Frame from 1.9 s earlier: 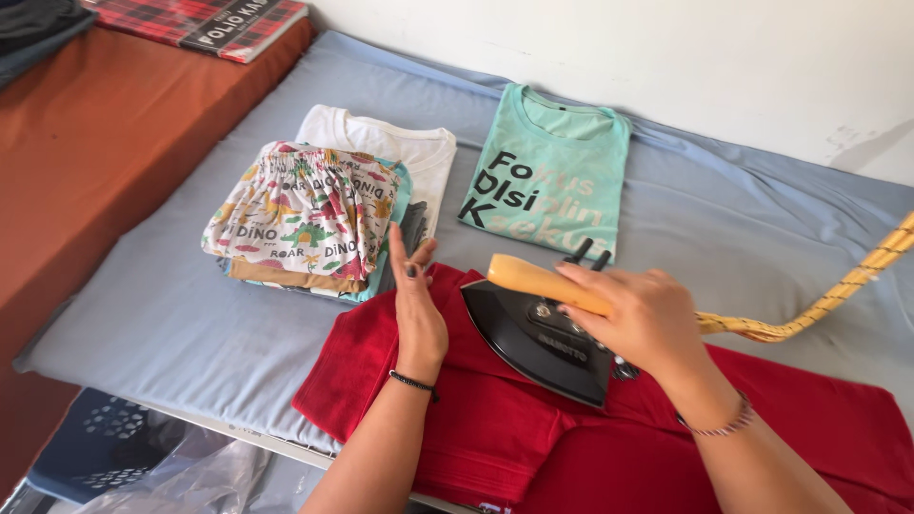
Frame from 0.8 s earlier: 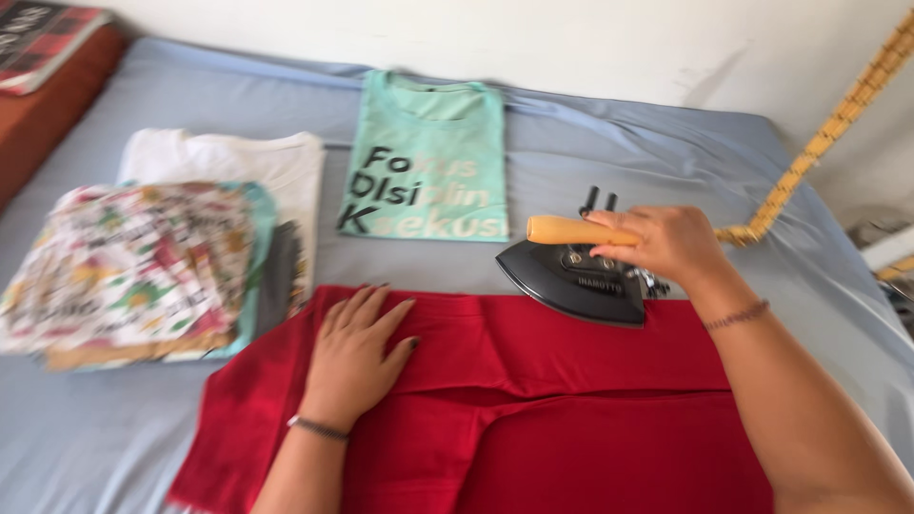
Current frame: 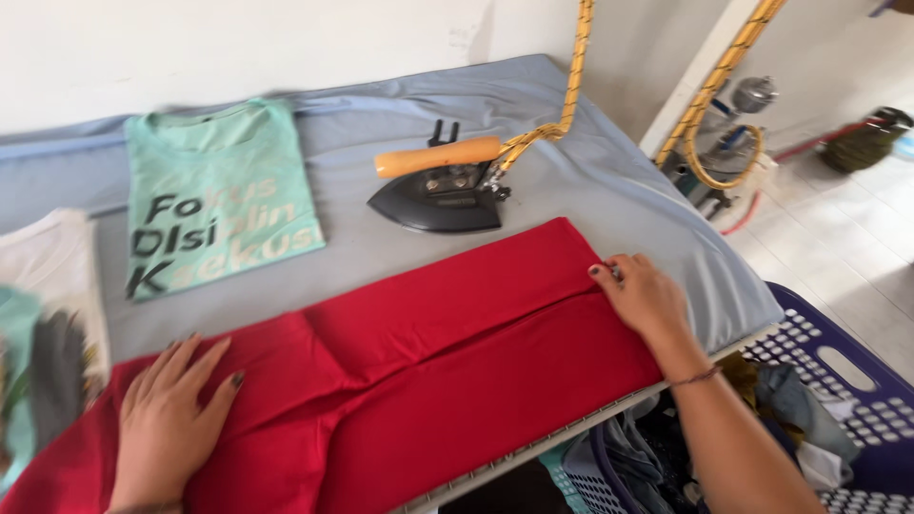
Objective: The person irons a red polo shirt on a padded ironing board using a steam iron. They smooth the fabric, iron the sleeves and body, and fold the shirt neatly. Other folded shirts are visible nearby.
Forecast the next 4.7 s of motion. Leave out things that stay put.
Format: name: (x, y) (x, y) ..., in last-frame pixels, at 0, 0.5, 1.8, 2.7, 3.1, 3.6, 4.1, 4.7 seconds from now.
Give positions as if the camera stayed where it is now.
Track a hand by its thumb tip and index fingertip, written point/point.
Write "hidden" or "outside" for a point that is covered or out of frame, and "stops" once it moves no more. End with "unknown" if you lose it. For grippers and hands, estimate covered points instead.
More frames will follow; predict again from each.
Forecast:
red polo shirt: (364, 383) (400, 355) (249, 431) (471, 347) (454, 356) (451, 340) stops
left hand: (238, 378)/(225, 337) (138, 432)/(76, 396) (88, 491)/(6, 459) (446, 247)/(436, 210) (353, 276)/(330, 279) (340, 273)/(329, 263) (335, 273)/(316, 242) (350, 288)/(323, 228)
right hand: (595, 269)/(611, 264) (591, 239)/(586, 227) (399, 336)/(409, 338) (573, 300)/(577, 296) (487, 385)/(467, 316) (444, 470)/(387, 445) (424, 470)/(376, 402) (535, 234)/(535, 224)

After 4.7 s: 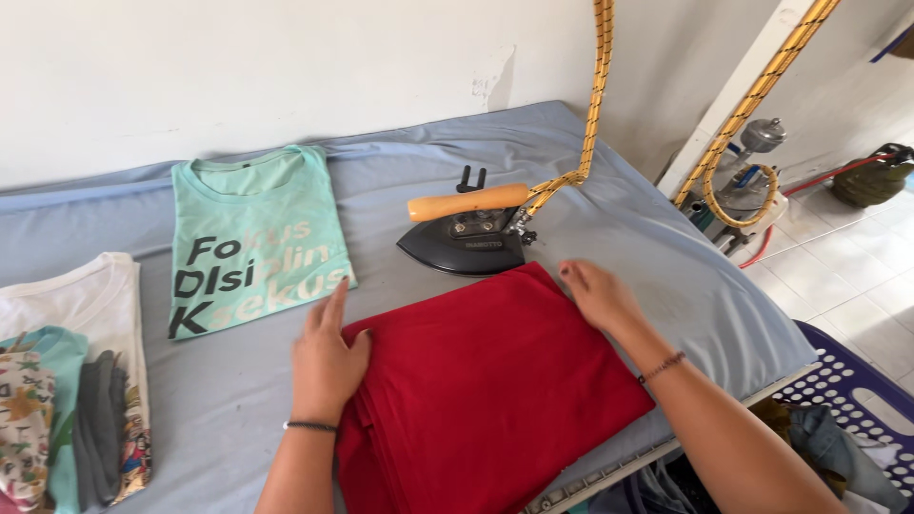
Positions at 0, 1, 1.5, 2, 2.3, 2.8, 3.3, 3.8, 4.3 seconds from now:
black steam iron with wooden handle: (468, 231) (468, 231) (468, 231) (475, 231) (474, 228) (494, 252) (421, 345) (448, 377) (502, 447)
red polo shirt: (478, 388) (497, 373) (490, 385) stops
left hand: (375, 335)/(349, 277) (458, 394)/(426, 305) (456, 402)/(421, 309) (454, 393)/(417, 308) (438, 372)/(397, 304) (352, 332)/(348, 330) (350, 327)/(351, 323) (364, 331)/(359, 321) (363, 329)/(361, 322)
right hand: (557, 276)/(556, 265) (544, 247)/(556, 254) (555, 330)/(562, 287) (487, 215)/(491, 185) (486, 204)/(499, 191) (504, 216)/(516, 198) (421, 323)/(391, 291) (460, 367)/(423, 334) (538, 448)/(486, 419)

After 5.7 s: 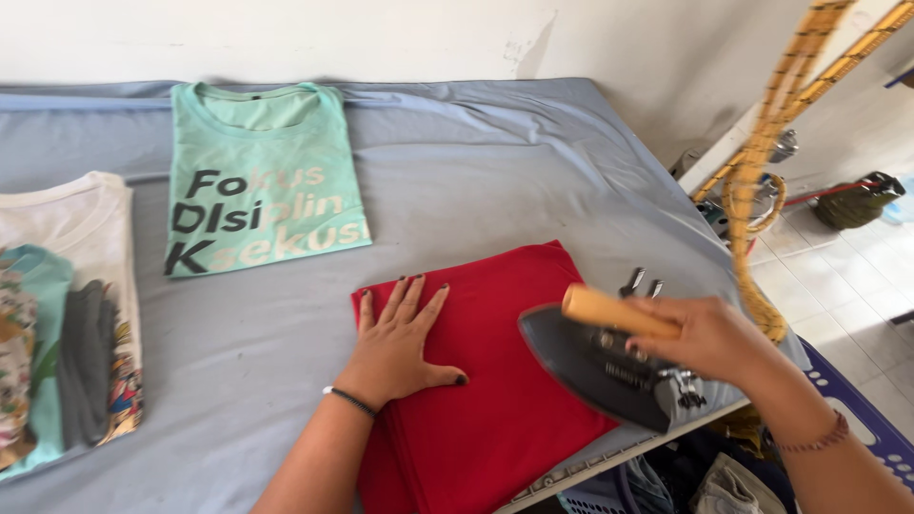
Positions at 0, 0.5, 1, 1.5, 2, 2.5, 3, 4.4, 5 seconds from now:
black steam iron with wooden handle: (607, 357) (593, 312) (616, 371) (614, 360) (620, 333) (621, 325) (615, 291) (604, 284) (600, 287)
left hand: (464, 384)/(440, 288) (463, 381)/(441, 281) (461, 339)/(443, 291) (551, 241)/(535, 238) (544, 234)/(540, 238) (543, 235)/(545, 238) (543, 232)/(539, 234) (540, 230)/(547, 227) (527, 231)/(529, 209)
right hand: (631, 342)/(632, 301) (615, 300)/(619, 265) (636, 372)/(629, 327) (634, 368)/(629, 324) (631, 323)/(642, 289) (634, 304)/(634, 293) (616, 261)/(640, 263) (610, 254)/(637, 258) (606, 260)/(632, 257)

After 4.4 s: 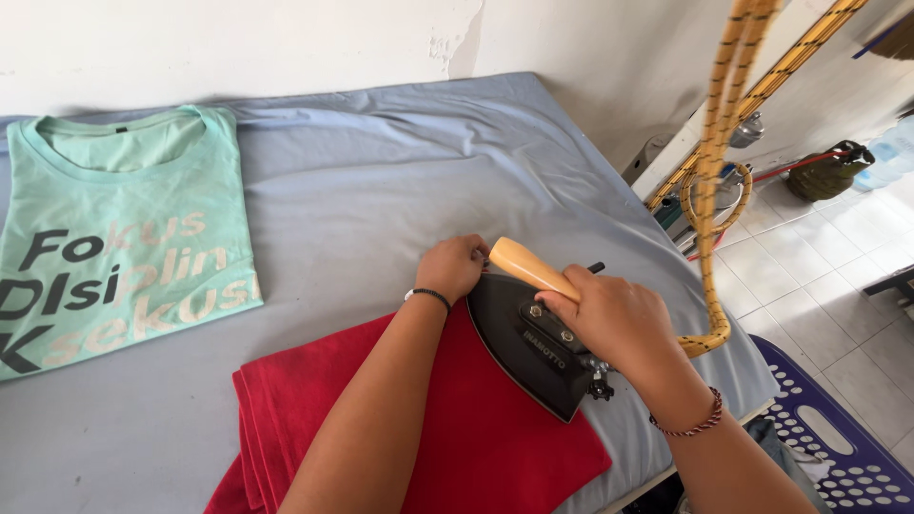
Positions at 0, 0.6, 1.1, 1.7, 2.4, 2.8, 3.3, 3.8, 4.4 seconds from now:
black steam iron with wooden handle: (537, 331) (533, 332) (503, 381) (416, 394) (387, 459) outside (627, 379) (637, 359) (637, 359)
red polo shirt: (436, 421) (436, 421) (436, 421) (436, 421) (436, 421) (436, 421) (436, 421) (436, 421) (407, 438)
left hand: (476, 256)/(485, 252) (459, 261)/(462, 234) (256, 393)/(236, 347) (244, 381)/(258, 345) (274, 392)/(252, 325) (260, 376)/(243, 335) (241, 420)/(234, 378) outside outside
right hand: (540, 296)/(574, 297) (537, 302)/(569, 294) (510, 359)/(521, 326) (427, 387)/(435, 355) (379, 440)/(408, 402) outside (639, 371)/(658, 339) (593, 477)/(582, 462) (568, 496)/(565, 490)

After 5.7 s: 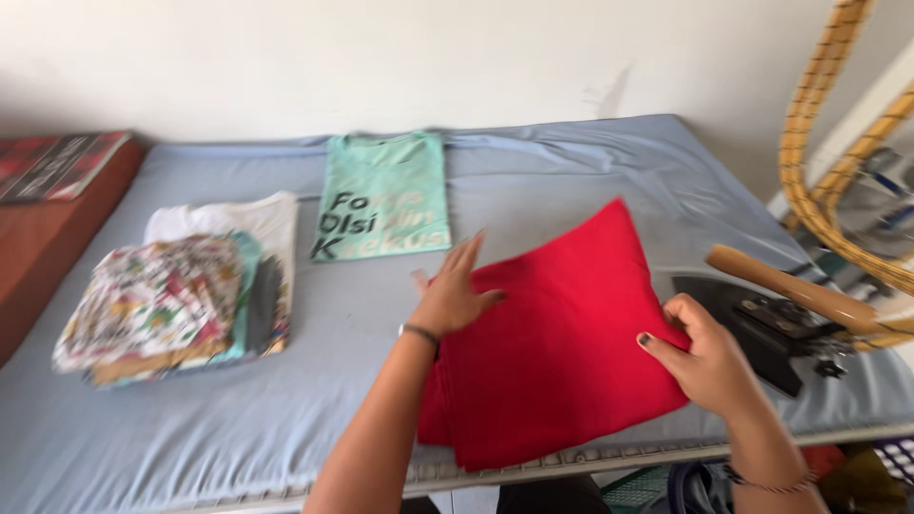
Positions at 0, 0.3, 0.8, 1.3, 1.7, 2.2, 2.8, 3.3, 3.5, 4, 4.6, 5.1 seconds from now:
red polo shirt: (557, 350) (536, 406) (612, 184) (555, 303) (559, 331) (541, 333) (538, 324) (542, 323) (543, 325) (539, 328) (551, 331) (551, 331)
left hand: (500, 297)/(477, 233) (515, 340)/(539, 284) (545, 122)/(546, 111) (469, 380)/(509, 358) (456, 392)/(483, 381) (480, 254)/(483, 244) (536, 278)/(543, 252) (540, 285)/(540, 252) (525, 276)/(527, 240) (510, 224)/(501, 222) (559, 269)/(546, 224) (552, 274)/(544, 242)
right hand: (642, 342)/(662, 330) (639, 385)/(652, 366) (699, 236)/(695, 224) (623, 400)/(593, 380) (637, 395)/(615, 365) (519, 250)/(523, 238) (557, 244)/(548, 232) (566, 216)/(560, 214) (547, 235)/(541, 227) (542, 232)/(545, 232) (559, 199)/(569, 181) (556, 233)/(566, 202)

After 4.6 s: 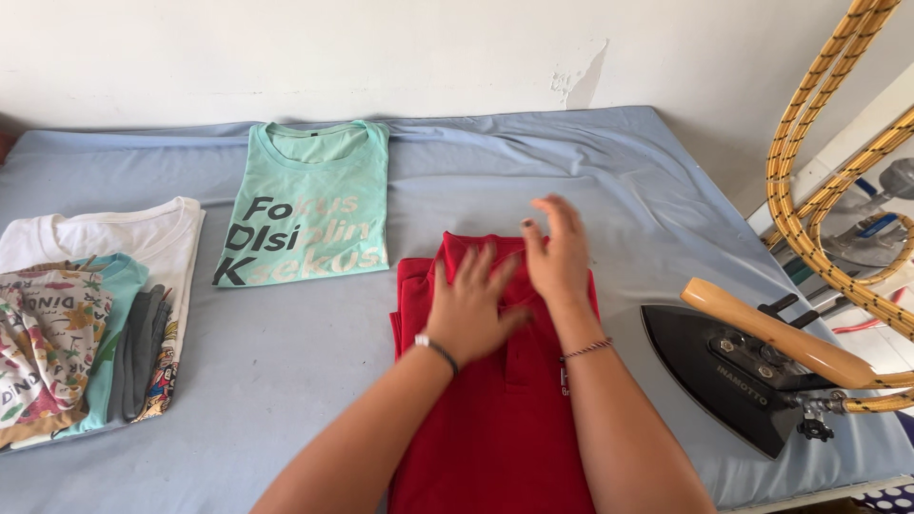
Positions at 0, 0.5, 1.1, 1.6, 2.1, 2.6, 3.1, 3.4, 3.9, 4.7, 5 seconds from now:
black steam iron with wooden handle: (737, 366) (737, 366) (737, 366) (737, 366) (737, 366) (737, 366) (738, 358) (728, 397) (625, 481) (617, 362) (614, 482)
red polo shirt: (497, 378) (497, 378) (497, 378) (516, 379) (519, 374) (503, 374) (511, 381) stops
left hand: (517, 309)/(504, 255) (509, 315)/(502, 274) (436, 290)/(422, 258) (417, 286)/(415, 285) (414, 283)/(412, 284) (418, 289)/(412, 282) (537, 397)/(542, 316) (537, 400)/(532, 313) (535, 383)/(524, 306) (526, 374)/(524, 308) (518, 356)/(526, 308)
right hand: (519, 226)/(531, 204) (514, 267)/(528, 229) (511, 364)/(534, 310) (558, 294)/(573, 255) (591, 273)/(594, 262) (580, 511)/(569, 437) (777, 345)/(762, 303) (762, 383)/(760, 322) (666, 482)/(644, 417) (631, 343)/(627, 290) (638, 494)/(618, 409)

